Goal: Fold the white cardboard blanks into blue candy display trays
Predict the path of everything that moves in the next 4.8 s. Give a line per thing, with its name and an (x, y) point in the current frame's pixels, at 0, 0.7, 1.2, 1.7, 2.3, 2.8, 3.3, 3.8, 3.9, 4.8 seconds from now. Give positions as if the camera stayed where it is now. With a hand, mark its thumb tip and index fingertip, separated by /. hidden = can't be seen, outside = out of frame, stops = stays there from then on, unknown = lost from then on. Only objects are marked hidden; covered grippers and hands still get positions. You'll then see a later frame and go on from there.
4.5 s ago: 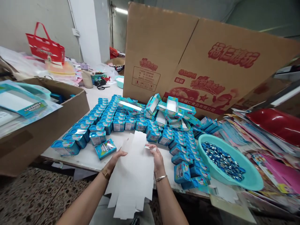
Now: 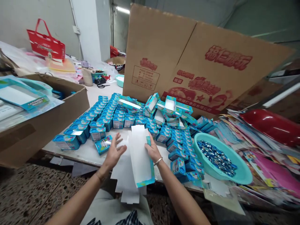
white and blue cardboard tray blank: (142, 156) (131, 170) (127, 176) (128, 175) (124, 175) (129, 166) (127, 170) (128, 166) (130, 151) (139, 100)
left hand: (126, 143)/(118, 132) (133, 151)/(126, 139) (131, 153)/(131, 140) (131, 154)/(131, 141) (133, 153)/(133, 141) (121, 160)/(129, 153) (120, 160)/(122, 162) unknown
right hand: (146, 144)/(148, 132) (141, 144)/(138, 145) (135, 153)/(135, 150) (135, 152)/(136, 152) (134, 154)/(132, 148) (141, 152)/(141, 152) (138, 157)/(138, 158) (138, 158)/(138, 157) (140, 145)/(141, 145) (148, 154)/(152, 149)

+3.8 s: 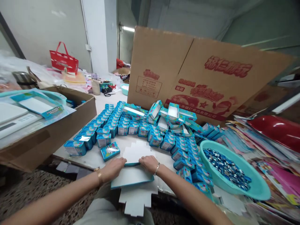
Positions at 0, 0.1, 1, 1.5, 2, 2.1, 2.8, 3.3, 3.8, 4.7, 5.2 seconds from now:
white and blue cardboard tray blank: (132, 174) (134, 158) (142, 108) stops
white and blue cardboard tray blank: (136, 194) (136, 194) (136, 194) (135, 163) (142, 158) (140, 158) (146, 161) (135, 176) (128, 181) (128, 174) (129, 175)
right hand: (142, 165)/(142, 164) (144, 152)/(145, 152) (152, 162)/(156, 156) (154, 155)/(152, 150) (155, 150)/(150, 144) (154, 149)/(150, 146) (147, 145)/(145, 142) (139, 152)/(139, 150) (136, 152)/(135, 151) (138, 162)/(139, 160) (140, 164)/(139, 163)

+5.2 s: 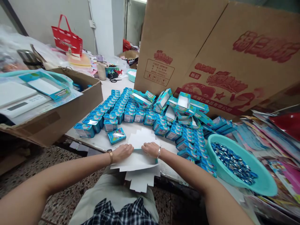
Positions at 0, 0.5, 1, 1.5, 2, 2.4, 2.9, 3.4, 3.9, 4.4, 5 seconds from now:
white and blue cardboard tray blank: (135, 160) (140, 156) (144, 157) (141, 159) (136, 163) (139, 165) (147, 165) (147, 163) (148, 161) (144, 163) (141, 166)
left hand: (128, 150)/(130, 152) (127, 137)/(121, 125) (137, 143)/(139, 140) (138, 136)/(134, 129) (140, 137)/(143, 137) (140, 139)/(142, 140) (138, 142)/(139, 141) (137, 141)/(139, 140) (138, 142)/(140, 141) (142, 137)/(144, 140) (142, 136)/(142, 135)
right hand: (145, 150)/(144, 150) (144, 143)/(140, 131) (146, 140)/(147, 134) (145, 140)/(143, 141) (146, 143)/(145, 141) (148, 149)/(150, 147) (147, 148)/(146, 147) (152, 156)/(151, 143) (159, 168)/(156, 157) (151, 141)/(152, 137) (145, 147)/(145, 145)

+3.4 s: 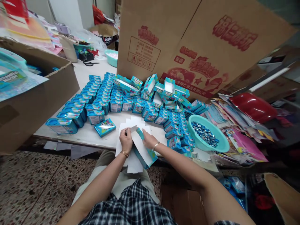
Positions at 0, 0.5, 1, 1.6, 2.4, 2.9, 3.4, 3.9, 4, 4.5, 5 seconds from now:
white and blue cardboard tray blank: (142, 148) (142, 146) (136, 150) (131, 153) (127, 142) (128, 144) (133, 104) (138, 74) stops
white and blue cardboard tray blank: (132, 160) (132, 160) (132, 160) (132, 160) (132, 160) (132, 160) (132, 160) (132, 160) (132, 160) (146, 146) (139, 150)
left hand: (129, 129)/(131, 128) (130, 130)/(132, 129) (134, 125)/(136, 127) (133, 124)/(133, 123) (126, 138)/(133, 131) (122, 137)/(124, 137) (125, 100)/(124, 102) (132, 124)/(127, 116) (126, 132)/(120, 123) (128, 124)/(129, 118) (126, 119)/(130, 116)
right hand: (144, 141)/(142, 130) (152, 150)/(148, 142) (143, 128)/(143, 124) (137, 134)/(137, 132) (146, 135)/(146, 133) (139, 132)/(138, 133) (160, 114)/(155, 113) (142, 135)/(150, 129) (142, 134)/(151, 128) (158, 131)/(157, 120) (151, 127)/(146, 121)

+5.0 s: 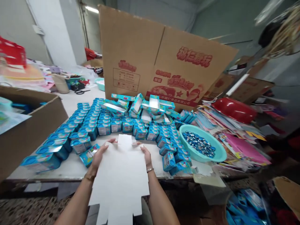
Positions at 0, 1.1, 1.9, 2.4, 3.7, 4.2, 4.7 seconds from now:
white and blue cardboard tray blank: (121, 180) (120, 183) (121, 170) (121, 171) (125, 174) (123, 181) (119, 171)
left hand: (111, 144)/(116, 140) (114, 144)/(116, 141) (118, 162)/(124, 153) (112, 163)/(114, 164) (124, 155)/(119, 144) (124, 158)/(123, 149) (115, 165)/(125, 154)
right hand: (140, 147)/(135, 142) (122, 151)/(121, 148) (133, 150)/(132, 149) (129, 157)/(128, 157) (132, 145)/(130, 151) (129, 156)/(128, 154) (133, 155)/(134, 151)

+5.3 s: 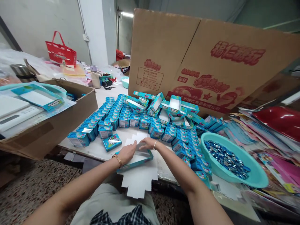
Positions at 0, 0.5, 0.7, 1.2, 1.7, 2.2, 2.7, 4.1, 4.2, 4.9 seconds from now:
white and blue cardboard tray blank: (135, 159) (134, 161) (134, 160) (138, 154) (199, 117) stops
stack of white cardboard blanks: (139, 177) (139, 177) (139, 177) (139, 177) (139, 177) (139, 177) (139, 160) (145, 171) (145, 168) (141, 168)
left hand: (132, 150)/(137, 141) (130, 157)/(134, 150) (124, 154)/(127, 152) (128, 146)/(128, 136) (131, 153)/(126, 143) (130, 159)/(128, 149) unknown
right hand: (140, 148)/(139, 146) (141, 153)/(142, 149) (142, 151)/(143, 150) (149, 147)/(148, 146) (184, 123)/(184, 120) (150, 151)/(156, 146) (154, 150)/(156, 147) (143, 152)/(146, 139) (143, 152)/(147, 139) (155, 153)/(158, 141)

